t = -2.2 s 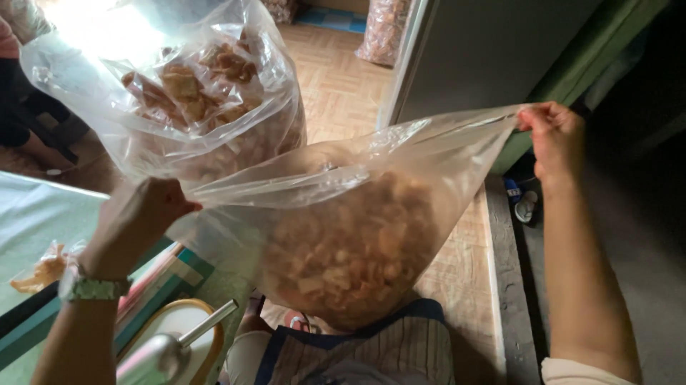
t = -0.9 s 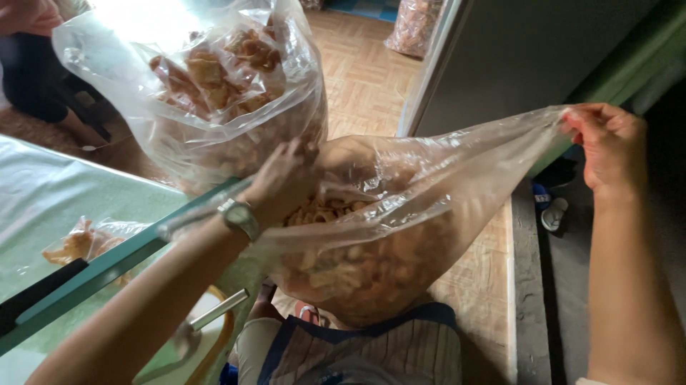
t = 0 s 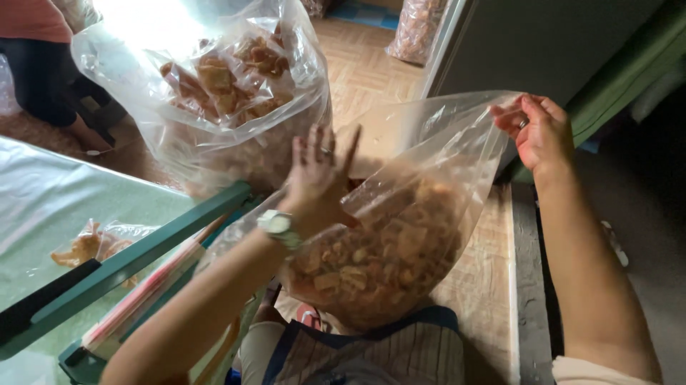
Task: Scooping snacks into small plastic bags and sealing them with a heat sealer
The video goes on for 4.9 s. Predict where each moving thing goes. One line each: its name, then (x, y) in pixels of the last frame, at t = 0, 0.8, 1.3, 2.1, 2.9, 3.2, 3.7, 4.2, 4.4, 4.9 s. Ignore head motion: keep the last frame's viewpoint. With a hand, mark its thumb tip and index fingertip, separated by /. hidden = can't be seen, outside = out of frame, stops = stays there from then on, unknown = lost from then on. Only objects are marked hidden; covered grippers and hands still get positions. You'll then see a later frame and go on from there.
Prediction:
large clear bag of loose fried snacks: (375, 230) (365, 239) (354, 242) (359, 238) (360, 236) (362, 238) (357, 238) (365, 232) (364, 225) (362, 226)
left hand: (367, 232)/(358, 127) (373, 172)/(376, 167) (407, 175)/(411, 181) (337, 244)/(278, 180) (328, 233)/(319, 187) (304, 289)/(305, 256) (312, 222)/(306, 178) (323, 192)/(315, 189) (319, 184)/(324, 194) (299, 189)/(298, 182)
right hand: (521, 102)/(520, 102) (412, 204)/(443, 159) (434, 166)/(404, 161) (431, 187)/(425, 175) (438, 214)/(440, 211) (437, 263)/(431, 248) (422, 216)/(425, 190) (420, 234)/(423, 216) (407, 219)/(415, 185) (385, 214)/(390, 201)

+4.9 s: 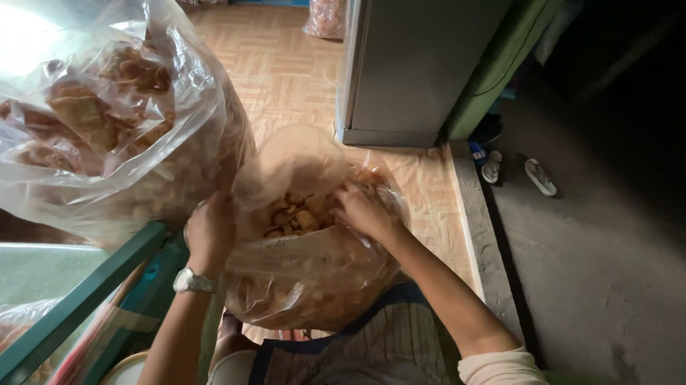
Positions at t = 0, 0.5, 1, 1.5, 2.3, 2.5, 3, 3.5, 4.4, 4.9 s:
large clear bag of loose fried snacks: (311, 230) (319, 229) (323, 227) (314, 224) (316, 222) (319, 219) (328, 223) (318, 225) (325, 214) (325, 214)
left hand: (232, 207)/(229, 199) (266, 218)/(243, 196) (268, 300)/(271, 307) (261, 254)/(236, 216) (299, 277)/(290, 256) (309, 300)/(311, 281) (314, 314)/(310, 277) (283, 332)/(265, 293) outside/(117, 373) outside
right hand: (332, 212)/(333, 197) (305, 204)/(311, 151) (346, 152)/(338, 158) (338, 234)/(335, 208) (345, 242)/(317, 225) (366, 252)/(353, 241) (385, 276)/(380, 265) (359, 271)/(354, 249) (210, 359)/(200, 348) outside

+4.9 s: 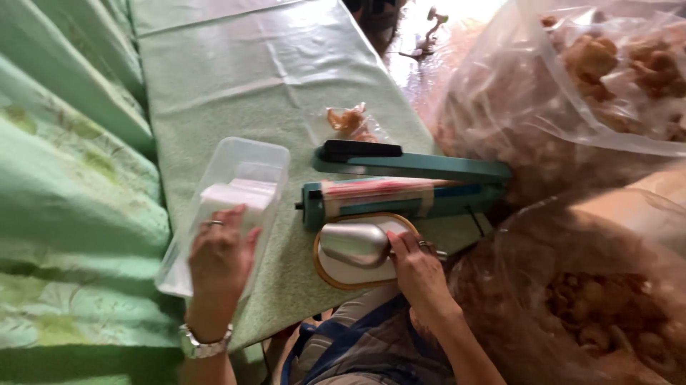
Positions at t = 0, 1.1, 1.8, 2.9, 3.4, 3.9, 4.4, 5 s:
metal scoop: (367, 246) (360, 237) (361, 238) (486, 274) (548, 317) (500, 321) (491, 331) (491, 338)
small clear plastic bag: hidden hidden (244, 197) (444, 286) (479, 321) (464, 326) (455, 339) (446, 348)
left hand: (259, 235)/(242, 211) (238, 195)/(236, 204) (236, 190)/(240, 185) (459, 293)/(447, 285) (498, 316)/(498, 309) (481, 327)/(476, 326) (484, 345)/(492, 338) (473, 329)/(466, 340)
right hand: (394, 258)/(387, 233) (390, 255)/(383, 228) (389, 253)/(384, 227) (450, 287)/(455, 282) (495, 312)/(500, 313) (491, 331)/(499, 340) (487, 334)/(493, 345) (484, 336)/(488, 350)

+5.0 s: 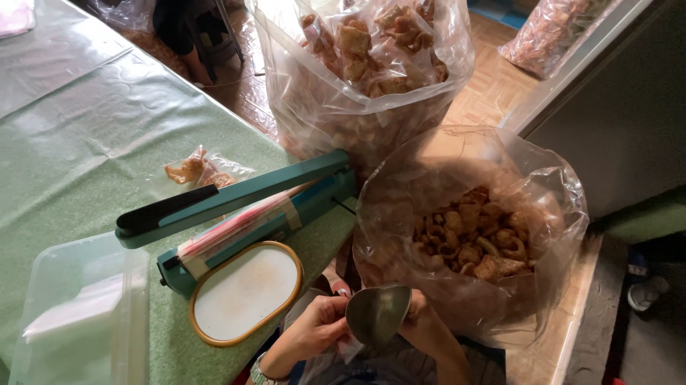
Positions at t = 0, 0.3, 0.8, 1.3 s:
metal scoop: (378, 313) (377, 313) (369, 324) (372, 275)
small clear plastic bag: (348, 344) (345, 350) (352, 363) (286, 347)
left hand: (362, 313)/(362, 326) (366, 330)/(367, 330) (367, 341)/(360, 341) (246, 345)/(254, 340)
right hand: (377, 313)/(384, 324) (376, 313)/(378, 317) (369, 318)/(379, 327) (378, 304)/(382, 304)

